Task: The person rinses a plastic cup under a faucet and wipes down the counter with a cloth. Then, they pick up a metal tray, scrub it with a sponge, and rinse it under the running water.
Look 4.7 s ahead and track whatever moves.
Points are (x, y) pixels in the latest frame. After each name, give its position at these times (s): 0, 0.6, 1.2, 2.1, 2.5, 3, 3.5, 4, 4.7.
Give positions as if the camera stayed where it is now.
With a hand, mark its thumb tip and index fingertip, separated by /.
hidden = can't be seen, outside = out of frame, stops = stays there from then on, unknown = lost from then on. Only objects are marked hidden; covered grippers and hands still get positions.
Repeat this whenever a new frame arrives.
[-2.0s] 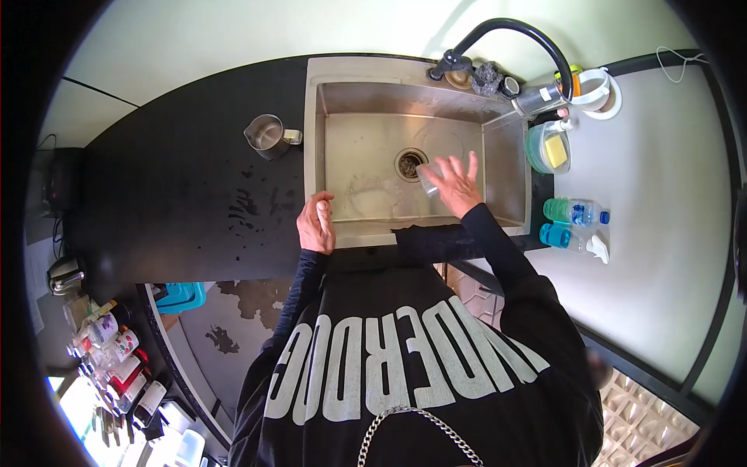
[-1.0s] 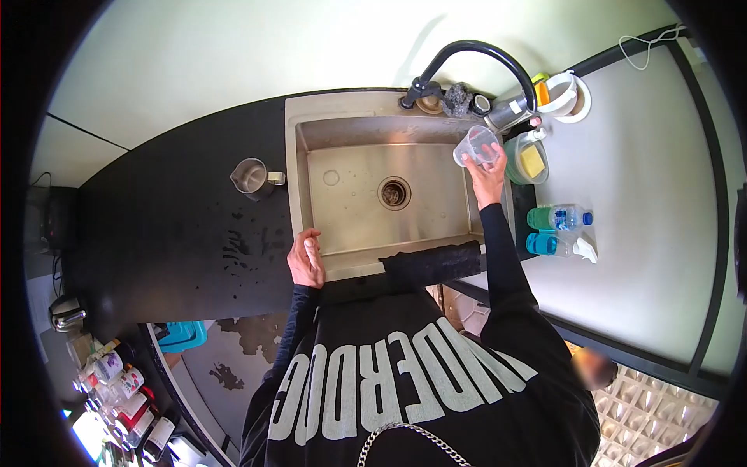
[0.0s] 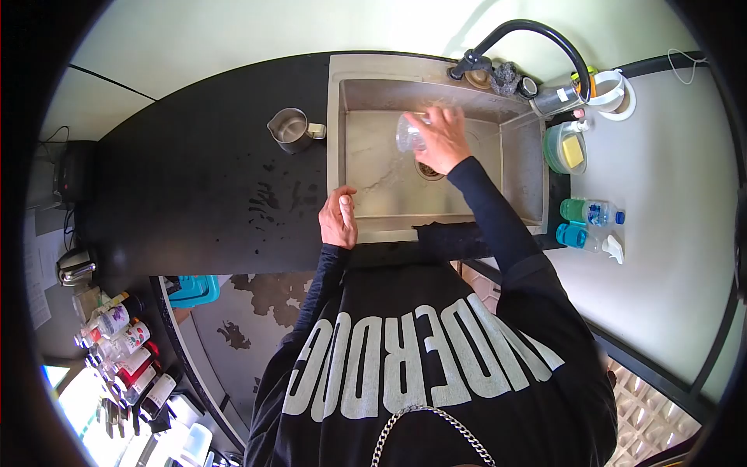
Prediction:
clear plastic cup: (412, 132) (516, 125) (520, 118) (506, 173) (507, 135) (525, 114) (519, 119) (377, 196) (481, 153)
right hand: (419, 152)/(408, 115) (506, 130)/(529, 123) (507, 128)/(536, 115) (526, 175)/(507, 171) (510, 133)/(511, 135) (515, 121)/(542, 118) (505, 130)/(536, 118) (391, 201)/(369, 186) (470, 161)/(490, 142)

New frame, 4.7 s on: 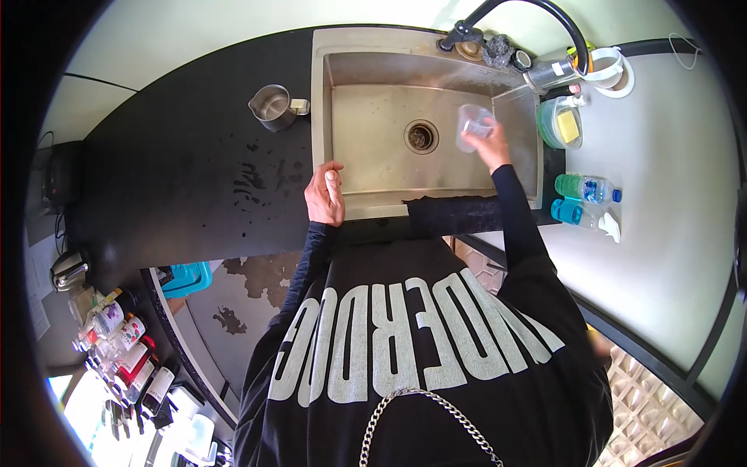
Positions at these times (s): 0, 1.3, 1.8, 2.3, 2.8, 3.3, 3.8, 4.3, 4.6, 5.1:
clear plastic cup: (473, 126) (419, 126) (417, 141) (518, 103) (526, 97) (475, 93) (389, 79) (494, 108) (514, 101) (511, 96)
right hand: (461, 134)/(482, 115) (429, 143)/(427, 105) (429, 151)/(416, 127) (502, 106)/(528, 105) (511, 102)/(540, 99) (462, 109)/(487, 86) (377, 91)/(405, 66) (482, 104)/(498, 103) (496, 103)/(529, 98) (495, 102)/(528, 93)

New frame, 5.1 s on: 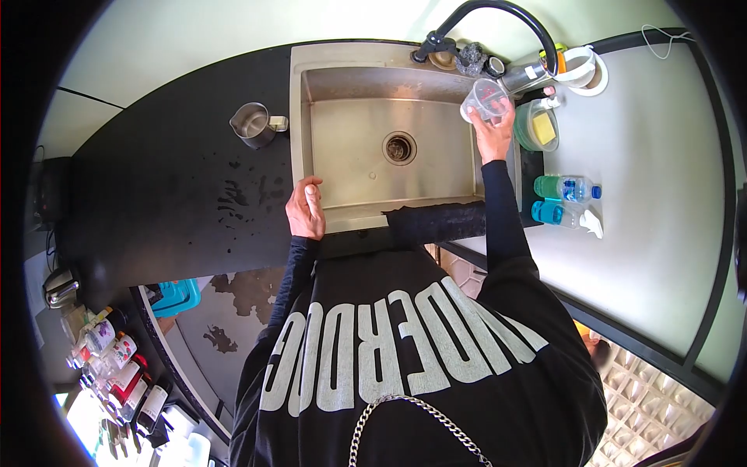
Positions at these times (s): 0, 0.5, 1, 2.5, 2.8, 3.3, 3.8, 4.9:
clear plastic cup: (484, 103) (440, 117) (447, 124) (402, 152) (350, 177) (398, 169) (469, 127) (474, 158)
right hand: (468, 109)/(501, 98) (431, 114)/(448, 109) (444, 113)/(445, 121) (415, 167)/(413, 131) (369, 187)/(345, 163) (403, 175)/(385, 167) (456, 128)/(480, 121) (488, 156)/(468, 158)

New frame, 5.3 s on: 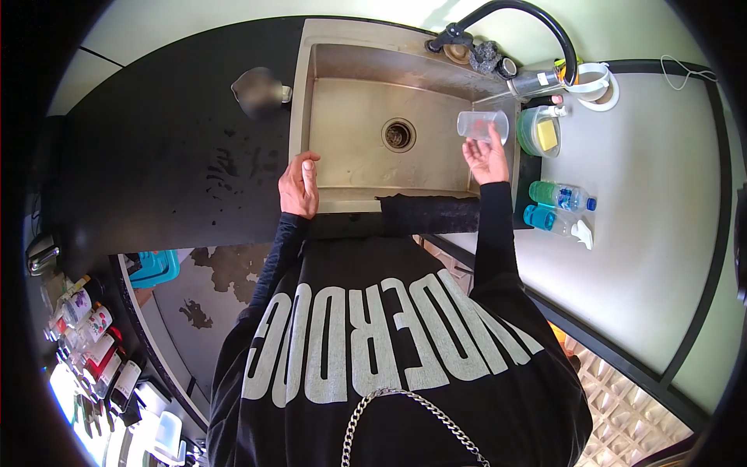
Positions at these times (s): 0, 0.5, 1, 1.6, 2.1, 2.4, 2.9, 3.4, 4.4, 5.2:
clear plastic cup: (482, 126) (503, 104) (473, 107) (447, 142) (498, 100) (511, 99) (472, 100) (351, 155) (493, 102) (502, 104)
right hand: (493, 129)/(477, 130) (490, 104)/(516, 105) (465, 127)/(488, 100) (449, 155)/(444, 132) (487, 105)/(518, 102) (494, 104)/(526, 101) (458, 116)/(489, 93) (364, 173)/(348, 141) (481, 107)/(511, 103) (484, 110)/(516, 103)

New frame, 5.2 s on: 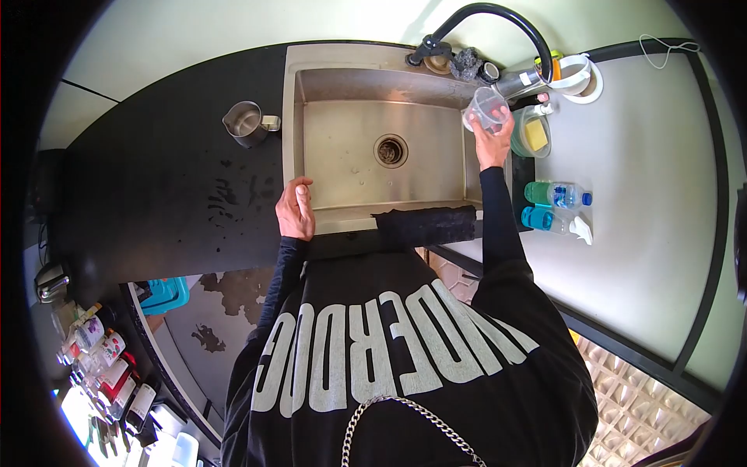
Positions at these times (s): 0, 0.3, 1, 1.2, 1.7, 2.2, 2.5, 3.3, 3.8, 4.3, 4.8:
clear plastic cup: (486, 110) (464, 114) (364, 156) (421, 141) (478, 113) (480, 123) (485, 150) (476, 111) (487, 105) (383, 98) (376, 104)
right hand: (468, 118)/(500, 107) (452, 128)/(479, 108) (370, 173)/(368, 138) (411, 149)/(430, 128) (466, 116)/(488, 110) (475, 125)/(487, 123) (501, 143)/(478, 152) (468, 117)/(493, 106) (476, 111)/(507, 104) (381, 113)/(397, 84) (372, 120)/(383, 91)

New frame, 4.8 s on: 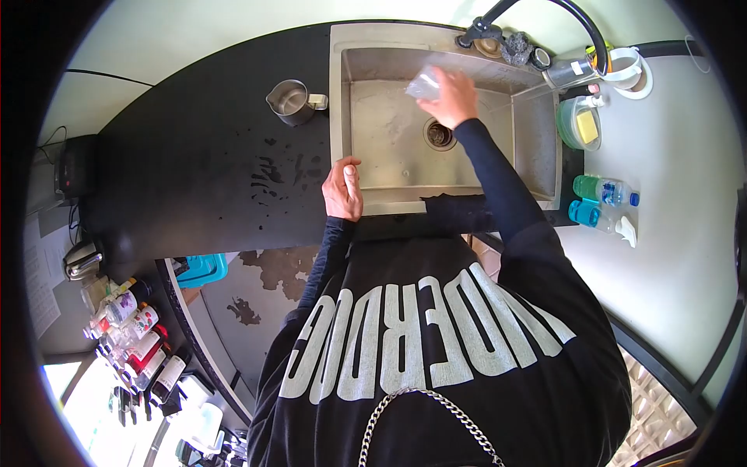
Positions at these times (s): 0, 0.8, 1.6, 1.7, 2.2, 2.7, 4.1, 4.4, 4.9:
clear plastic cup: (426, 85) (529, 93) (393, 116) (385, 119) (527, 114) (537, 100) (529, 106) (536, 103) (481, 111)
right hand: (422, 101)/(433, 72) (517, 98)/(545, 93) (399, 132)/(398, 99) (394, 136)/(390, 104) (512, 110)/(534, 113) (520, 108)/(549, 98) (511, 108)/(542, 105) (518, 110)/(549, 105) (467, 119)/(494, 108)

